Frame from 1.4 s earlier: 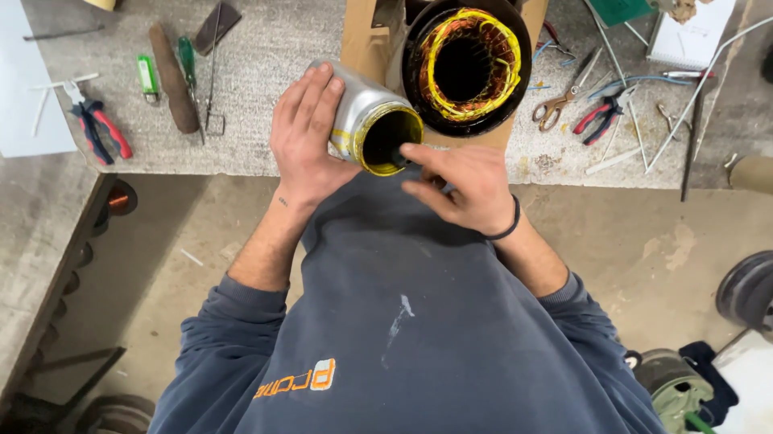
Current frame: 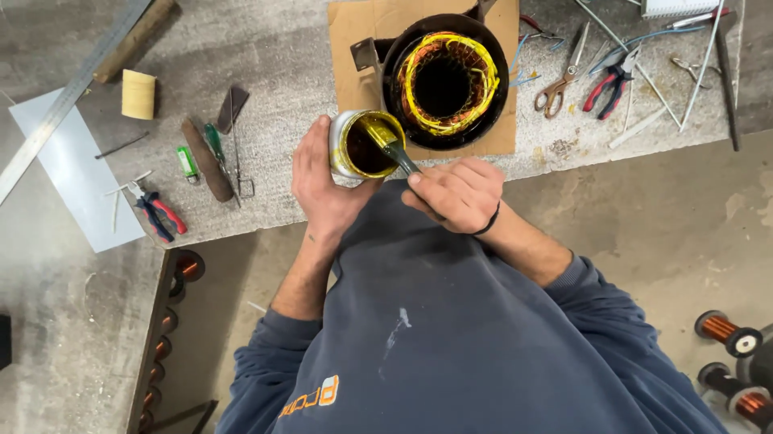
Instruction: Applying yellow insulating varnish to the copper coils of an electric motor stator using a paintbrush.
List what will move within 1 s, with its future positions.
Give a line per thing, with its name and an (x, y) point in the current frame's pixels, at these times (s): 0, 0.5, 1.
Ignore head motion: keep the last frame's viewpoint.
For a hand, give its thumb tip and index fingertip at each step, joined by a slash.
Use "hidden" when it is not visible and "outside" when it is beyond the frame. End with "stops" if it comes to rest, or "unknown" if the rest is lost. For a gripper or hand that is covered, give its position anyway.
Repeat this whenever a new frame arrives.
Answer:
silver varnish can: (364, 147) (367, 146) (357, 130)
black-handled paintbrush: (397, 153) (424, 157) (480, 117)
left hand: (379, 167)/(325, 119) (381, 163)/(328, 115) (374, 152)/(317, 105)
right hand: (404, 186)/(417, 176) (474, 130)/(455, 147) (549, 104)/(527, 114)

